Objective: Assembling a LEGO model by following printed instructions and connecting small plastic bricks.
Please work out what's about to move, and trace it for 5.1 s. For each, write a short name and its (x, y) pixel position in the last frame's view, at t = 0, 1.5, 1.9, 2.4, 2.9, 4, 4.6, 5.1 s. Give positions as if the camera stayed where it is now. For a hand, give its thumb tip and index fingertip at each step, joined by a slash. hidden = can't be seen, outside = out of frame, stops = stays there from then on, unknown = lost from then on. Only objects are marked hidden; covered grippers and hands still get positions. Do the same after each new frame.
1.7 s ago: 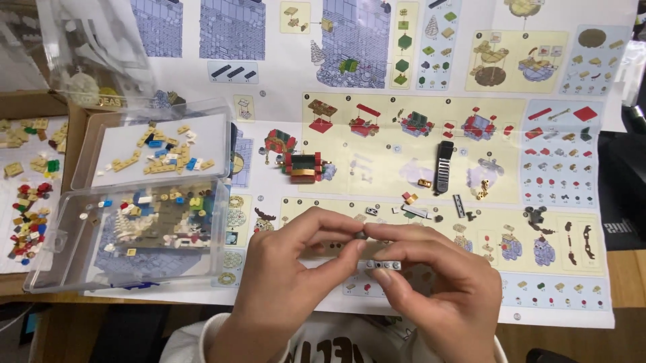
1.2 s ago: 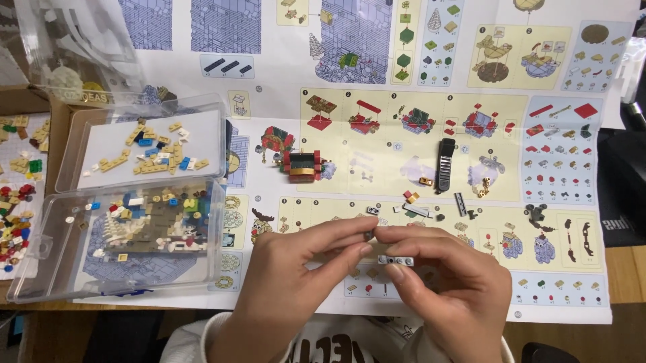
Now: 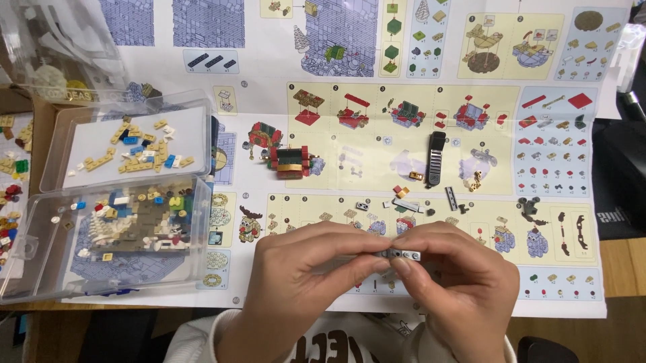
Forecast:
small dark gray LEGO piece: (385, 253) (377, 241) (379, 239) (379, 238) (374, 238) hidden hidden hidden
light gray studded LEGO plate: (401, 255) (406, 238) (406, 238) (406, 238) (406, 237) hidden hidden hidden
long smooth gray LEGO tile: (406, 205) (406, 205) (406, 205) (406, 205) (401, 204) (393, 254) (392, 252) (385, 245)
left hand: (384, 263)/(384, 247) (382, 251)/(382, 231) (377, 245)/(380, 228) (374, 247)/(379, 228) (368, 245)/(378, 226) (374, 260)/(391, 236) (377, 254)/(397, 237) (377, 250)/(391, 212)
right hand: (397, 259)/(401, 249) (412, 248)/(419, 220) (392, 247)/(397, 234) (394, 246)/(394, 236) (411, 209)/(413, 202) (405, 263)/(407, 245) (403, 250)/(401, 219) (400, 250)/(399, 218)

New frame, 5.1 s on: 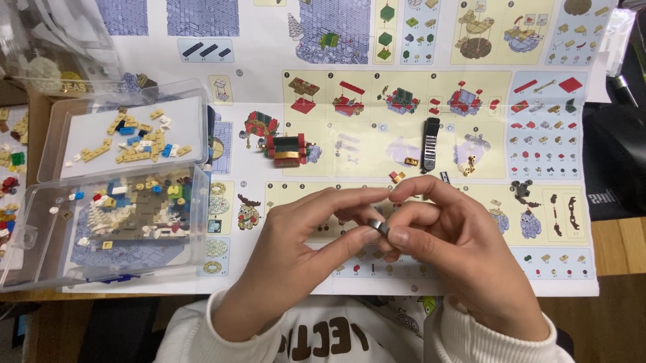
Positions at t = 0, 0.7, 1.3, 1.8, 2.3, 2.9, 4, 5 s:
long smooth gray LEGO tile: (380, 227) (374, 226) (367, 253) (361, 234) (367, 241) (359, 254) hidden (333, 214)
left hand: (372, 230)/(385, 193) (370, 236)/(370, 188) (364, 263)/(361, 223) (358, 245)/(356, 203) (359, 252)/(356, 209) (357, 270)/(349, 234) (346, 256)/(344, 225) (315, 223)/(325, 202)
right hand: (394, 230)/(393, 201) (389, 233)/(393, 198) (380, 260)/(410, 235) (370, 240)/(371, 221) (383, 245)/(380, 235) (374, 260)/(389, 244) (359, 259)/(359, 250) (391, 235)/(390, 215)

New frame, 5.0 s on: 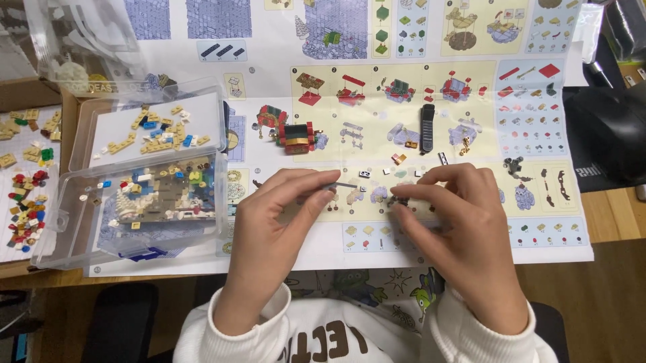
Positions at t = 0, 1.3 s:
light gray studded LEGO plate: (397, 201) (363, 195)
long smooth gray LEGO tile: (343, 186) (356, 191)
left hand: (328, 193)/(336, 175) (354, 200)/(361, 182)
right hand: (396, 207)/(394, 188) (373, 190)/(371, 183)

